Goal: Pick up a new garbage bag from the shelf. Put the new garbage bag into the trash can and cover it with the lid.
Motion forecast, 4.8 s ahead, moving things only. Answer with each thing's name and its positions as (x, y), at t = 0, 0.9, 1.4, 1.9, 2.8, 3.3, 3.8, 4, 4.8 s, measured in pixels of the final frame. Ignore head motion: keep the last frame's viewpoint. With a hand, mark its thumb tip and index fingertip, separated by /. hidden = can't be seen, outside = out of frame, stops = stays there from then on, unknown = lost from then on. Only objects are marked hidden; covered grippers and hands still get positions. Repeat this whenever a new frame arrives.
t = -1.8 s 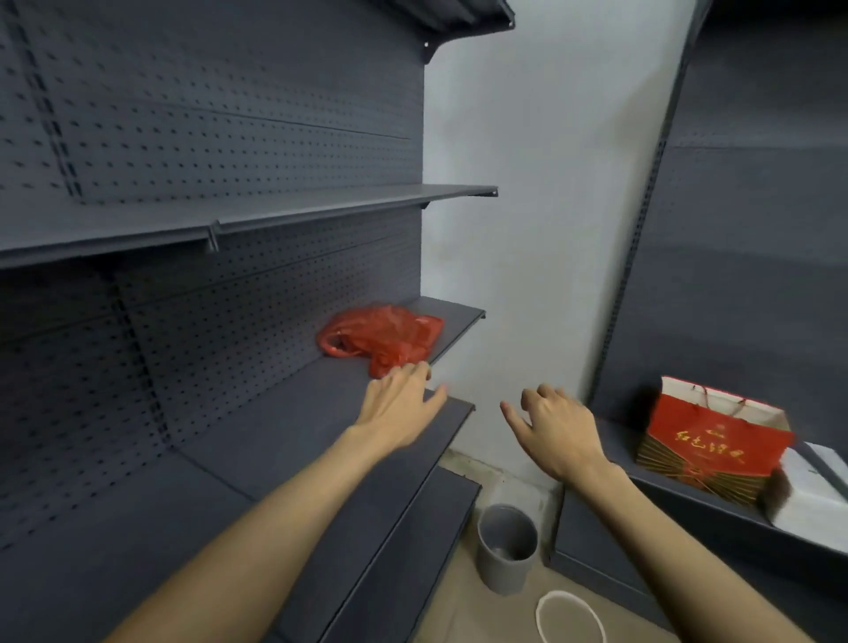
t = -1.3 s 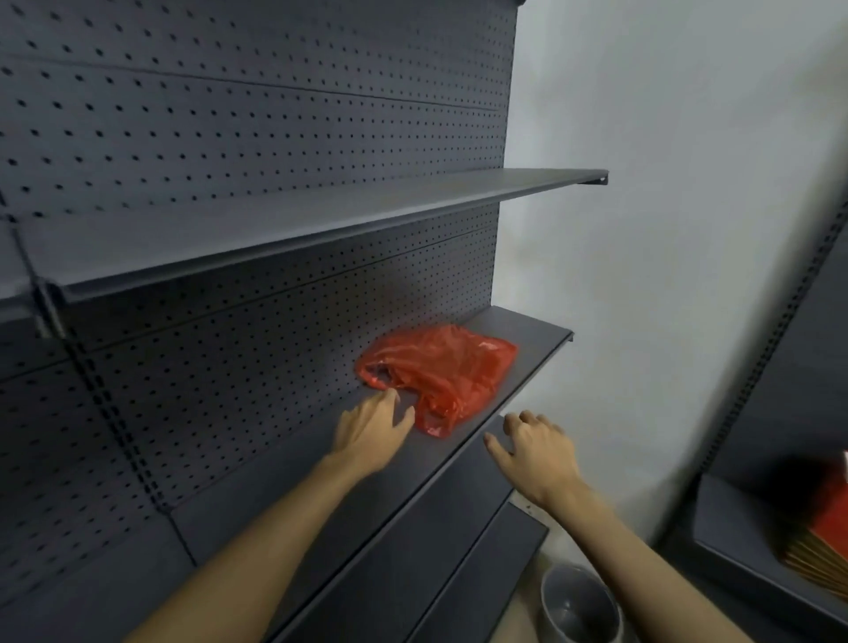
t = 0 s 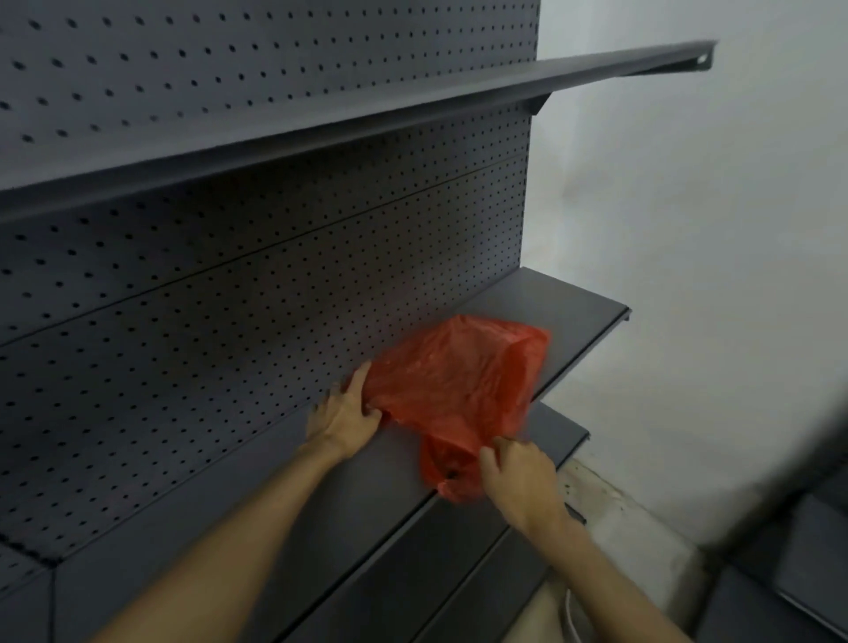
red plastic garbage bag: (461, 386) (705, 445) (722, 554) (665, 604) (618, 624) (609, 617) (615, 621) (620, 634) (612, 633)
left hand: (378, 407)/(366, 355) (633, 463)/(629, 416) (663, 527)/(666, 496) (626, 582)/(627, 567) (594, 585)/(588, 587) (604, 582)/(590, 576) (602, 580)/(604, 561) (615, 626)/(614, 615) (594, 632)/(599, 632)
right hand: (483, 445)/(497, 474) (783, 510)/(770, 506) (796, 598)/(792, 593) (713, 637)/(706, 628) (657, 634)/(653, 629) (641, 610)/(641, 606) (657, 613)/(669, 611) (641, 614)/(650, 619) outside

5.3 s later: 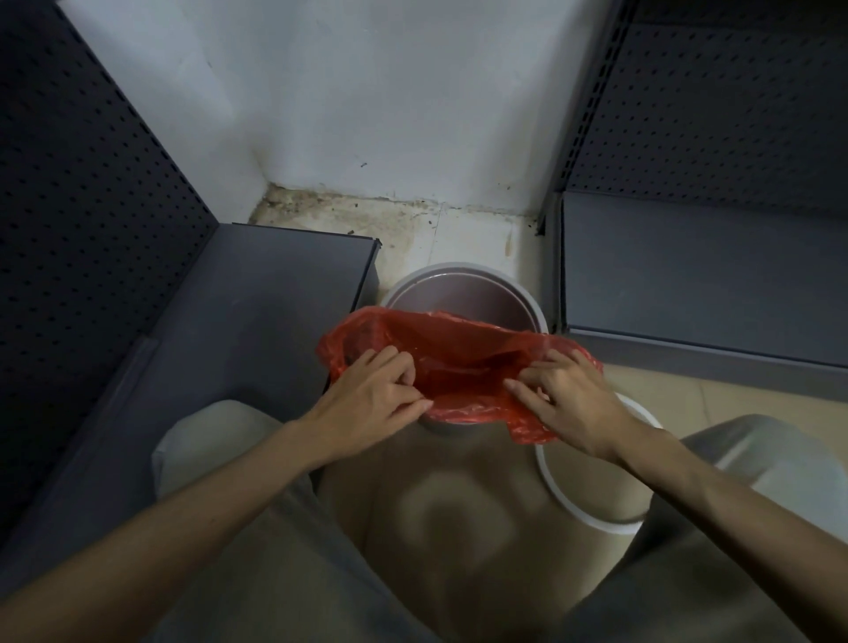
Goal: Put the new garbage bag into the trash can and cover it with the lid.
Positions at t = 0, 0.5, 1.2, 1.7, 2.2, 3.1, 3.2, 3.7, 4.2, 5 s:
red plastic garbage bag: (458, 365) (464, 378) (461, 353) (466, 342) stops
left hand: (427, 403)/(418, 402) (419, 415)/(399, 380) (391, 389)/(396, 365) (409, 386)/(393, 288) (414, 398)/(386, 285) (413, 288)/(411, 270) (410, 277)/(408, 266) (382, 262)/(389, 256) (404, 265)/(400, 278) (405, 253)/(409, 246)
right hand: (510, 384)/(523, 406) (518, 415)/(533, 384) (541, 344)/(539, 339) (534, 353)/(539, 309) (516, 396)/(537, 301) (529, 294)/(529, 280) (522, 288)/(523, 274) (506, 273)/(514, 262) (501, 268)/(514, 287) (500, 272)/(512, 251)

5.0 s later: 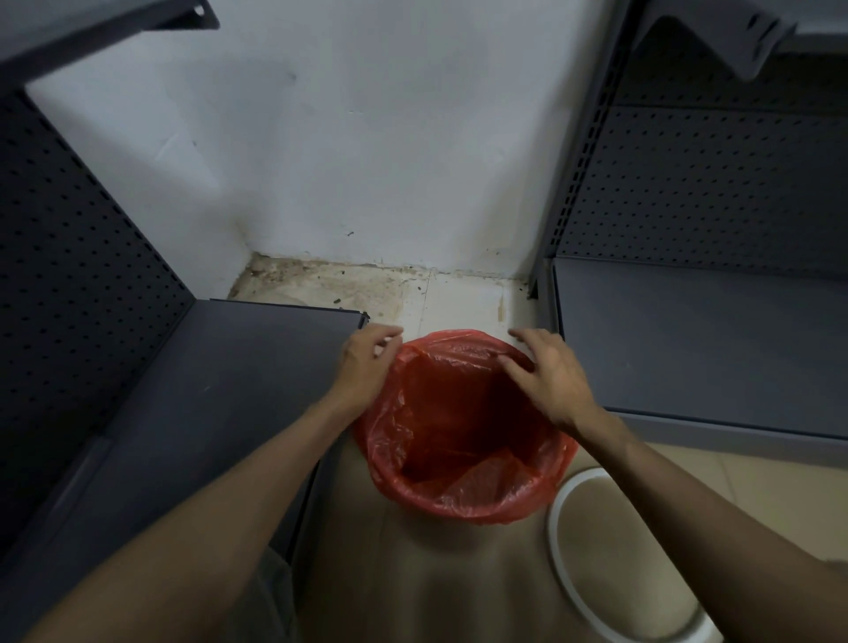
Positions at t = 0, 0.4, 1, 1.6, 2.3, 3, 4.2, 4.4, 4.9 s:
white ring lid: (631, 558) (631, 558) (631, 558) (631, 558) (631, 558) (632, 559) (489, 399) (460, 413) (460, 422)
left hand: (396, 336)/(400, 327) (425, 353)/(424, 328) (394, 420)/(375, 369) (392, 434)/(367, 385) (701, 512)/(675, 483) (571, 507)/(572, 479) (394, 378)/(398, 360) (375, 396)/(375, 375) (386, 393)/(383, 370)
right hand: (500, 355)/(511, 330) (482, 373)/(498, 333) (518, 430)/(553, 389) (533, 466)/(543, 422) (723, 520)/(738, 520) (706, 613)/(722, 613) (583, 385)/(587, 348) (543, 393)/(543, 350) (534, 398)/(539, 370)

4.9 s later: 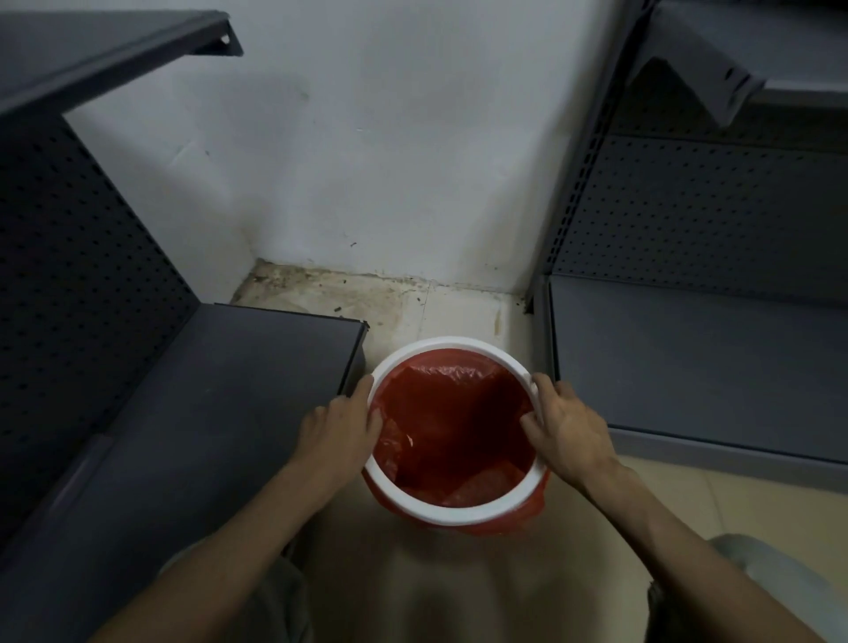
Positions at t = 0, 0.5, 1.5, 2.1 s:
left hand: (384, 401)/(381, 378) (393, 376)/(396, 338) (429, 507)/(375, 406) (394, 427)/(375, 373)
right hand: (525, 410)/(531, 383) (499, 379)/(503, 347) (494, 499)/(532, 406) (522, 426)/(539, 382)

